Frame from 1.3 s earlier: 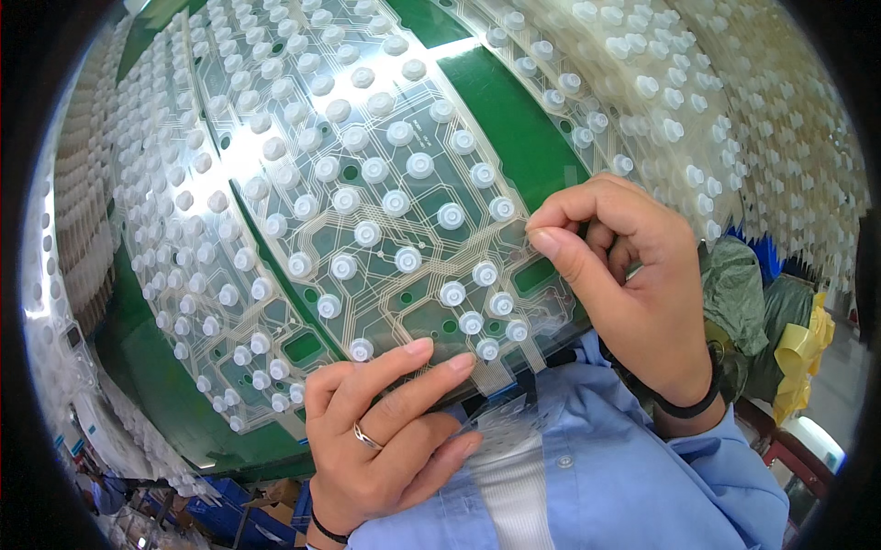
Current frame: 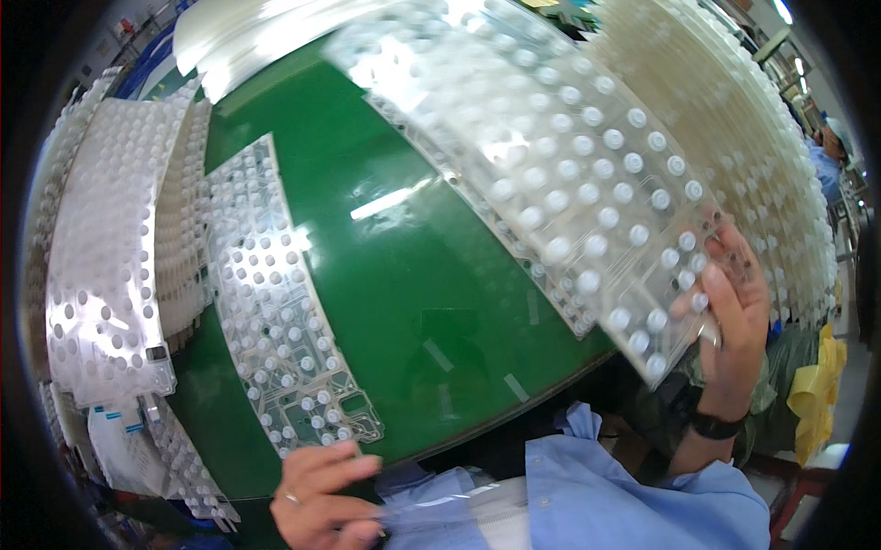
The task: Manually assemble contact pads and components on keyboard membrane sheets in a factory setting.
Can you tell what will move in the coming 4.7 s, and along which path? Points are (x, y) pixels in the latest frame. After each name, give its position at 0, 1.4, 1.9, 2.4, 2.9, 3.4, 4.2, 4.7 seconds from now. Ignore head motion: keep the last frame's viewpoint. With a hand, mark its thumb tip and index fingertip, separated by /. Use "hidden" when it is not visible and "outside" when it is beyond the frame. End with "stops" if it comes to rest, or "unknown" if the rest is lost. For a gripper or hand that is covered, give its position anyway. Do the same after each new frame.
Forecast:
clear keyboard membrane sheet with white domes: (537, 158) (549, 203) stops
clear keyboard membrane sheet with white domes: (268, 282) (328, 289) (337, 300) stops
clear backing film with contact pads: (447, 509) (480, 456) (473, 460) (472, 460) (479, 460) (449, 465) (453, 455) (446, 456)
small translucent dotted contact pad: hidden (483, 389) (455, 393) (457, 392) (457, 393) (488, 410) stops
left hand: (385, 514)/(366, 510) (454, 467)/(429, 467) (455, 475)/(423, 477) (456, 475)/(424, 477) (454, 476)/(424, 476) (423, 462)/(402, 470) (423, 460)/(396, 473) (414, 455)/(394, 473)
right hand: (705, 272)/(702, 213) (499, 374)/(491, 364) (469, 378)/(463, 374) (471, 376)/(465, 372) (479, 388)/(462, 372) (484, 473)/(465, 437) (481, 467)/(464, 445) (473, 460)/(460, 451)

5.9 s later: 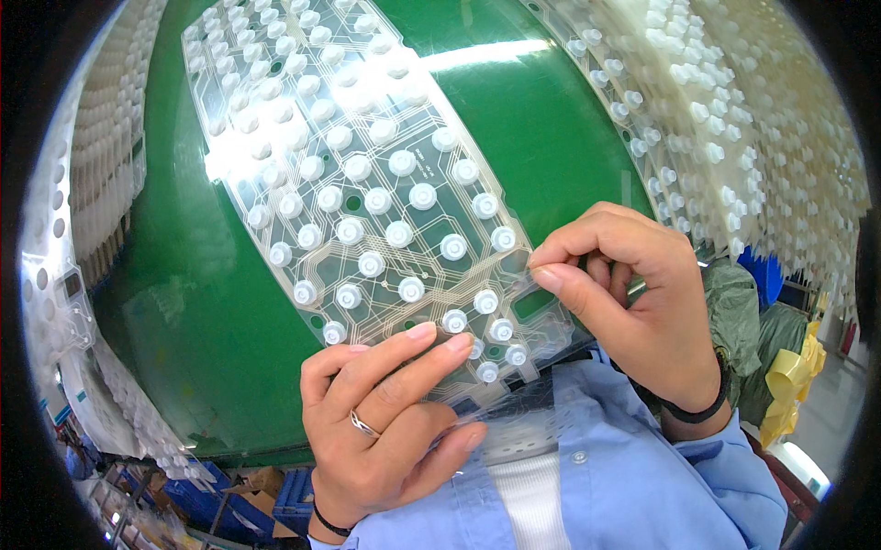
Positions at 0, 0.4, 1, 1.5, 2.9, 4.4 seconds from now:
clear keyboard membrane sheet with white domes: (351, 148) (354, 152) (349, 152) (383, 192) (622, 33) (622, 33)
clear backing film with contact pads: (502, 415) (503, 415) (501, 421) (533, 440) (400, 390) (434, 426)
small translucent dotted contact pad: (548, 334) (548, 334) (548, 334) (628, 344) hidden hidden
small clear contact patch: (515, 263) (515, 261) (521, 230) hidden hidden hidden
left hand: (476, 422)/(431, 437) (479, 422)/(431, 435) (466, 429)/(421, 431) (506, 471)/(473, 462) (333, 364)/(324, 348) (375, 396)/(356, 388)
right hand: (551, 276)/(544, 263) (548, 273)/(545, 264) (575, 271)/(586, 230) (586, 364)/(568, 335) unknown

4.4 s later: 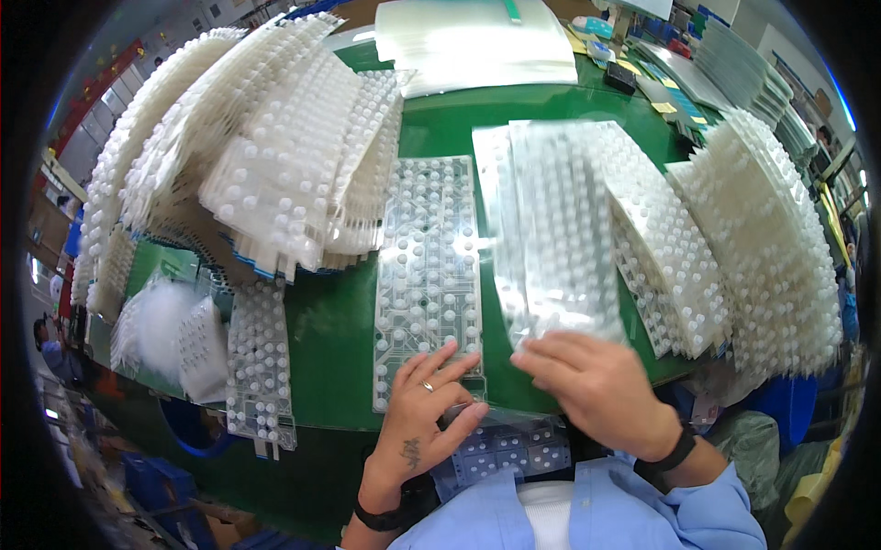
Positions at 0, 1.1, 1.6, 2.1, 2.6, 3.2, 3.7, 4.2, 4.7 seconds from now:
clear keyboard membrane sheet with white domes: (512, 231) (508, 280) stops
clear keyboard membrane sheet with white domes: (564, 227) (554, 260) (589, 258) (563, 287) stops
clear backing film with contact pads: (507, 443) (524, 449) (525, 444) (587, 436) (616, 447) (601, 444) stops
left hand: (480, 413)/(465, 411) (491, 443)/(470, 440) (498, 426)/(480, 423) (564, 445)/(546, 431) (597, 463)/(566, 442) (588, 452)/(566, 442) (587, 458)/(560, 447) stops
right hand: (555, 383)/(526, 355) (575, 392)/(562, 352) (632, 377)/(617, 345) (594, 422)/(591, 397) (650, 453)/(658, 441) (639, 386)/(637, 381) (629, 384)/(628, 380) (630, 382)/(628, 377) (626, 388)/(628, 375)

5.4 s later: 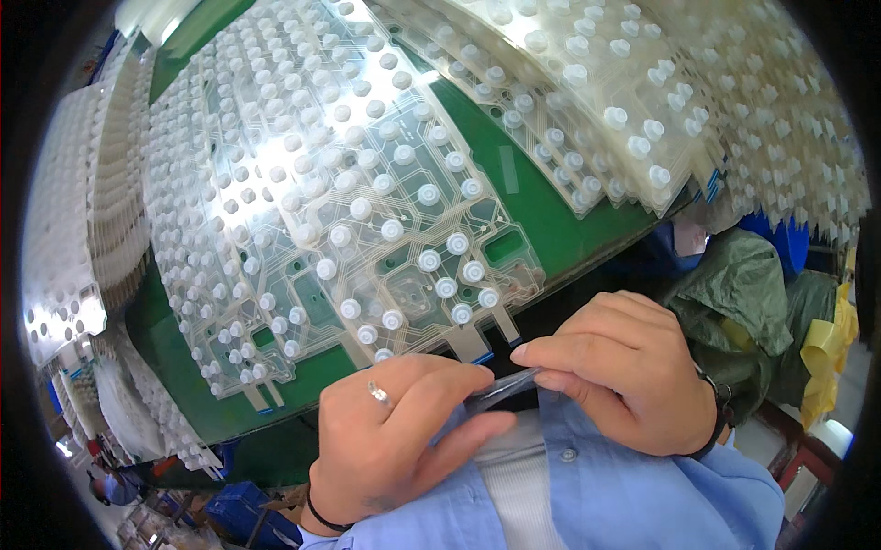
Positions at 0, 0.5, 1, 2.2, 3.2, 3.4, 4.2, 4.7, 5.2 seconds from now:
clear keyboard membrane sheet with white domes: (351, 158) (351, 158) (353, 149) (360, 158) (359, 158) (358, 158) (348, 143) (391, 35) outside
clear backing film with contact pads: (502, 396) (511, 436) (499, 385) (498, 387) (498, 387) (498, 387) (496, 439) (479, 436) (398, 379)
small clear contact patch: hidden hidden (520, 261) (496, 229) (494, 228) (494, 229) hidden hidden hidden
left hand: (506, 412)/(475, 390) (518, 424)/(471, 407) (467, 390)/(419, 389) (467, 403)/(410, 400) unknown
right hand: (541, 392)/(533, 353) (520, 415)/(511, 402) (550, 258)/(544, 248) (524, 231)/(521, 224) (526, 234)/(520, 225) (524, 235)/(518, 224) (526, 316)/(517, 265) (639, 217)/(655, 91) (733, 178)/(783, 136)

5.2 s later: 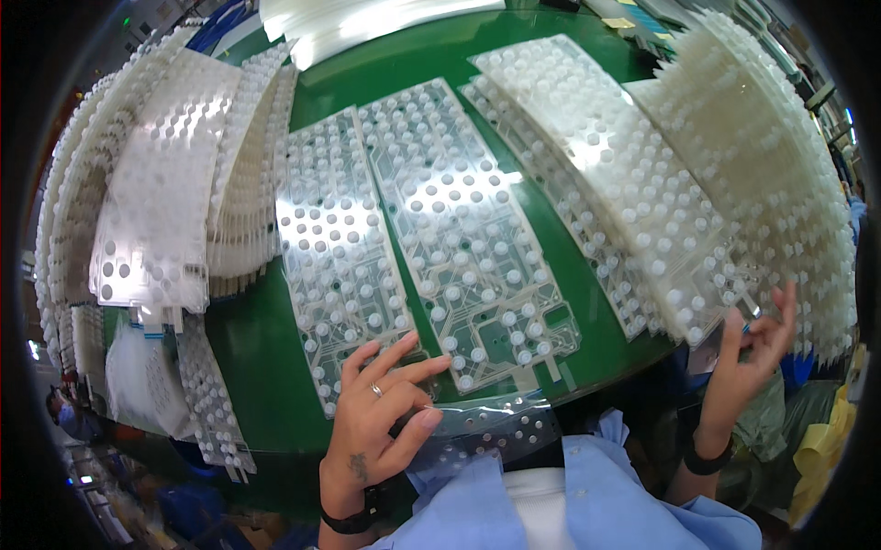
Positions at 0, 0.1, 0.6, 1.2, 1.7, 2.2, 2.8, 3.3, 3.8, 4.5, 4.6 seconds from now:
clear keyboard membrane sheet with white domes: (461, 213) (461, 213) (461, 213) (461, 213) (461, 213) (461, 243) (466, 247) (468, 247) (465, 246) (470, 254) (470, 254)
clear backing film with contact pads: (489, 429) (496, 433) (508, 438) (531, 449) (554, 424) (537, 439) stops
small clear contact patch: hidden hidden hidden hidden hidden (561, 339) (549, 324) (549, 323) (551, 322) hidden hidden
left hand: (439, 415)/(424, 415) (446, 422)/(429, 421) (494, 450)/(478, 426) (503, 448)/(486, 446) (518, 441)/(497, 437) (512, 450)/(488, 440) (512, 453)/(487, 444) (516, 458)/(487, 444) (512, 451)/(486, 439) (496, 441)/(470, 446) (495, 438)/(469, 446)
right hand: (730, 315)/(773, 280) (711, 356)/(758, 309) (545, 433)/(542, 412) (558, 432)/(553, 420) (601, 410)/(602, 398) (584, 340)/(580, 332) (571, 329)/(565, 324) (569, 331)/(565, 323) (577, 339)/(582, 299) (570, 442)/(570, 421) (582, 439)/(580, 426)

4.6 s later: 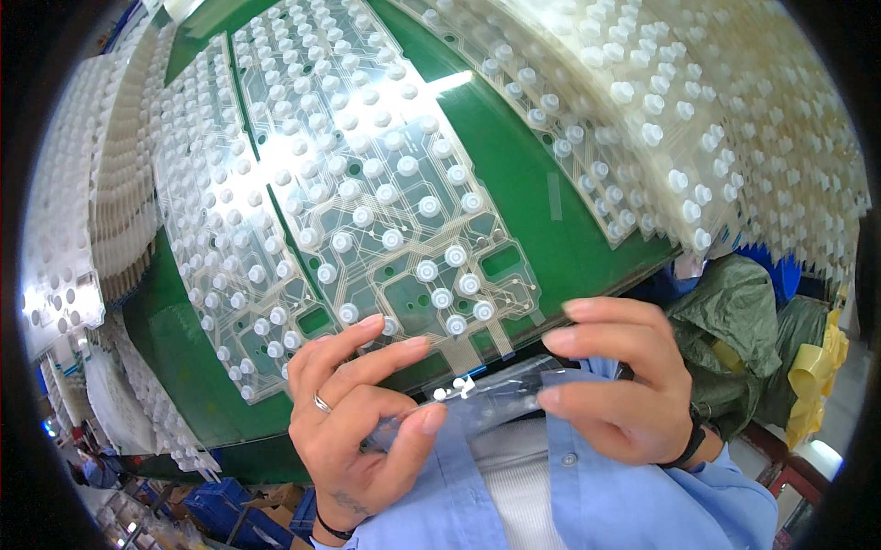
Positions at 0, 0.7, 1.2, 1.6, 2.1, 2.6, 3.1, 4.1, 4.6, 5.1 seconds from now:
clear keyboard membrane sheet with white domes: (216, 220) (216, 220) (216, 220) (216, 220) (216, 220) (267, 206) (265, 216) (278, 214) stops
clear keyboard membrane sheet with white domes: (361, 158) (364, 167) (365, 167) (363, 168) (397, 128) stops
clear backing film with contact pads: (489, 396) (522, 387) (521, 386) (523, 385) (476, 454) (453, 406) (417, 426) (423, 424) stops
left hand: (437, 404)/(406, 419) (498, 409)/(458, 407) (498, 411)/(461, 407) (495, 414)/(460, 406) (463, 478)/(417, 456) (427, 422)/(393, 421) (421, 436)/(382, 432) (407, 441)/(361, 438) (406, 435)/(361, 437) (407, 432)/(363, 430)
right hand: (556, 397)/(549, 389) (544, 284)/(539, 275) (545, 280)/(540, 271) (546, 291)/(538, 273) (546, 296)/(533, 235) (500, 327)/(467, 290) (459, 422)/(438, 415) (426, 296)/(420, 293) (426, 289)/(420, 285) (429, 285)/(414, 276)

